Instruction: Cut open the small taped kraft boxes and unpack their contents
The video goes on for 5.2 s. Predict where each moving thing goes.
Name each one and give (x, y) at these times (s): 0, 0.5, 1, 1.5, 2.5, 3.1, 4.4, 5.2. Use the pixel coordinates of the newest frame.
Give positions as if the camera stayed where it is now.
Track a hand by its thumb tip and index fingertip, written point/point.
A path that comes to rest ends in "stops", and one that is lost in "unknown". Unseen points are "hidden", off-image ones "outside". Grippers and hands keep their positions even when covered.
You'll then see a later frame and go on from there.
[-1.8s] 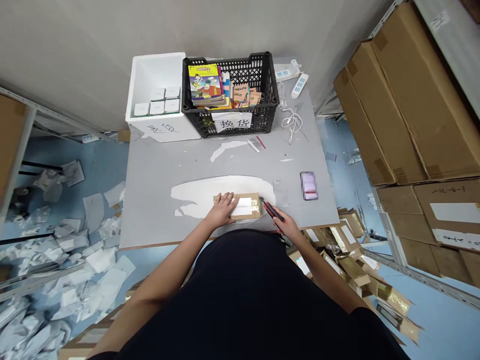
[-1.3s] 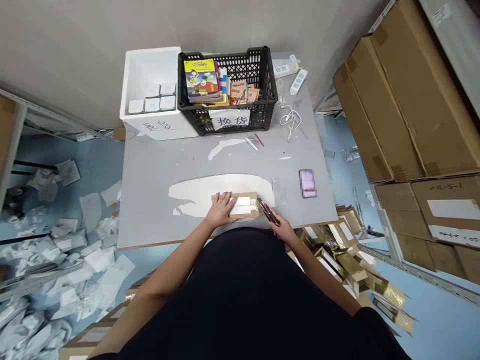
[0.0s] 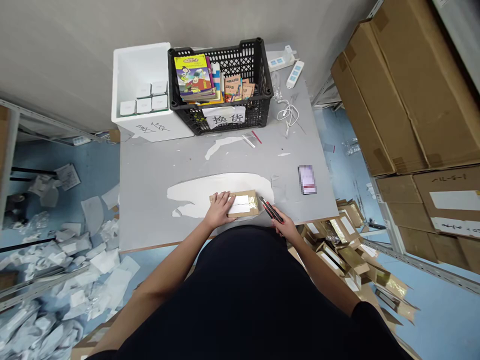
red and black utility knife: (272, 211) (269, 210) (271, 214) (264, 202) (249, 175) (263, 183) (271, 206) (269, 210)

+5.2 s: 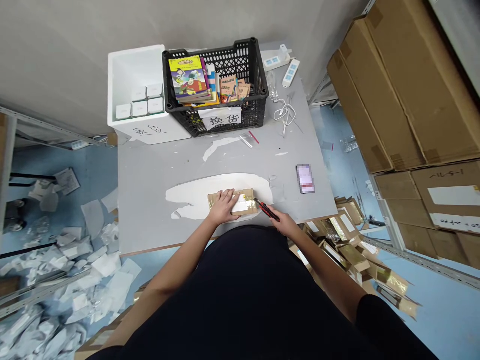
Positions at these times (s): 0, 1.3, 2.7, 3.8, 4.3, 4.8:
small taped kraft box: (233, 204) (233, 203) (232, 204) (233, 204) (232, 190) (234, 188)
red and black utility knife: (268, 211) (266, 209) (268, 215) (274, 191) stops
left hand: (238, 216)/(240, 195) (239, 216)/(240, 194) (239, 216)/(240, 194) (204, 198)/(210, 199) (207, 190)/(211, 187) (217, 203)/(212, 193)
right hand: (272, 221)/(267, 205) (268, 218)/(266, 204) (270, 226)/(268, 210) (274, 195)/(274, 190) (254, 184)/(252, 178) (258, 188)/(256, 187)

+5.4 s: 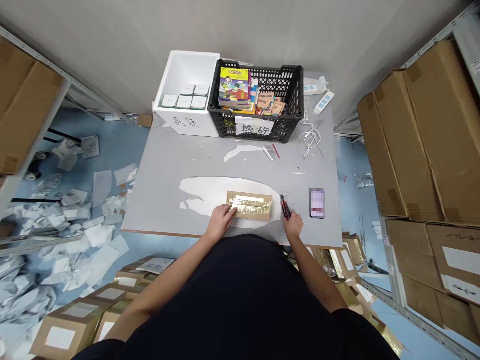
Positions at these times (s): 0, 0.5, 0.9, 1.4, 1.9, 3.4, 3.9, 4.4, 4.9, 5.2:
red and black utility knife: (286, 208) (265, 208) (243, 208) (244, 205) (246, 204) (297, 214) (283, 218) stops
left hand: (233, 217)/(236, 208) (237, 227)/(244, 215) (236, 229)/(243, 216) (236, 229)/(242, 215) (237, 228)/(243, 214) (239, 224)/(243, 215) (245, 219)/(254, 199) (248, 219)/(255, 198) stops

